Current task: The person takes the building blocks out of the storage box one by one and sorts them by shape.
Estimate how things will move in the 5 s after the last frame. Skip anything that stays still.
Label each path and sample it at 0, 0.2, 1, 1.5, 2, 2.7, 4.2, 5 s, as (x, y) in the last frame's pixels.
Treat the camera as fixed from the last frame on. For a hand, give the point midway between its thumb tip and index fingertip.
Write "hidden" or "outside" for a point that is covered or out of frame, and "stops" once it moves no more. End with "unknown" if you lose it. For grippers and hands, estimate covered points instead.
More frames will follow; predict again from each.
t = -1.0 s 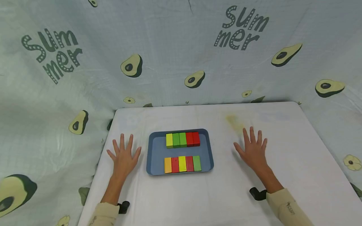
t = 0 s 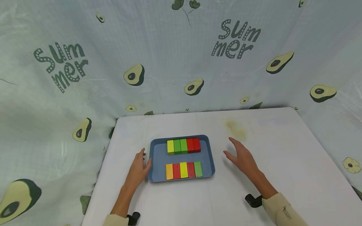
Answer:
right hand: (224, 145) (220, 145) (210, 144) (207, 144) (203, 145) (200, 144) (197, 144) (195, 146)

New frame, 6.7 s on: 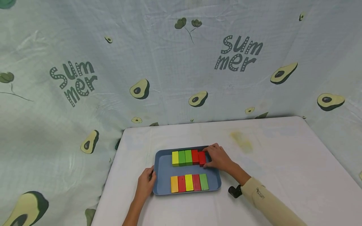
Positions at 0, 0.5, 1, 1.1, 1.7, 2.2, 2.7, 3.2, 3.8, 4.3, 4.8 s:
red rectangular block: (203, 158) (203, 157) (205, 155) (206, 153) (209, 152) (218, 149) (224, 151) (224, 153) stops
right hand: (201, 159) (202, 157) (203, 154) (204, 153) (208, 152) (216, 149) (223, 151) (224, 153) stops

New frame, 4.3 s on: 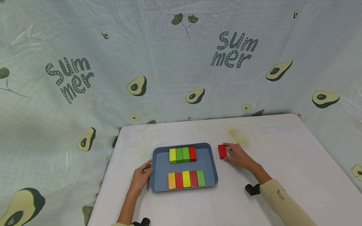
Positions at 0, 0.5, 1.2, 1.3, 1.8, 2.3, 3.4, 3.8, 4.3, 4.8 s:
right hand: (221, 151) (222, 151) (221, 144) (220, 144) (213, 144) (206, 146) (199, 150) (198, 150) (195, 150) (194, 151)

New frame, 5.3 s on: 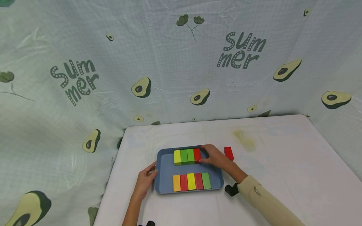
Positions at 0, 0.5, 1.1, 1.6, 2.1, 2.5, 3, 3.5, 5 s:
red rectangular block: (197, 155) (198, 156) (198, 156) (198, 156) (198, 156) (198, 157) (201, 155) (202, 155) (217, 147)
right hand: (197, 154) (196, 155) (196, 156) (196, 156) (197, 157) (197, 158) (200, 156) (201, 154) (215, 147)

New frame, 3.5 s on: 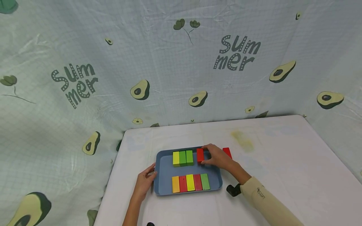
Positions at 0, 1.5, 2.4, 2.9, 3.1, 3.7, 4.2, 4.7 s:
red rectangular block: (200, 156) (215, 148) (224, 145) (229, 145) (232, 145) (236, 149) (235, 150) (235, 152)
right hand: (199, 155) (213, 148) (223, 145) (229, 144) (231, 144) (235, 148) (234, 149) (233, 151)

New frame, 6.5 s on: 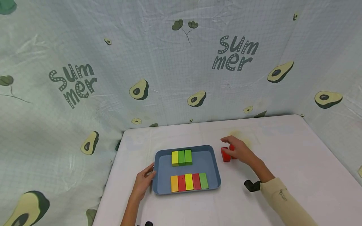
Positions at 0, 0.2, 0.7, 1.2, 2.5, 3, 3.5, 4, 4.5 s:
right hand: (220, 145) (216, 146) (208, 149) (203, 151) (195, 153) (193, 153) (192, 154) (191, 155) (189, 157)

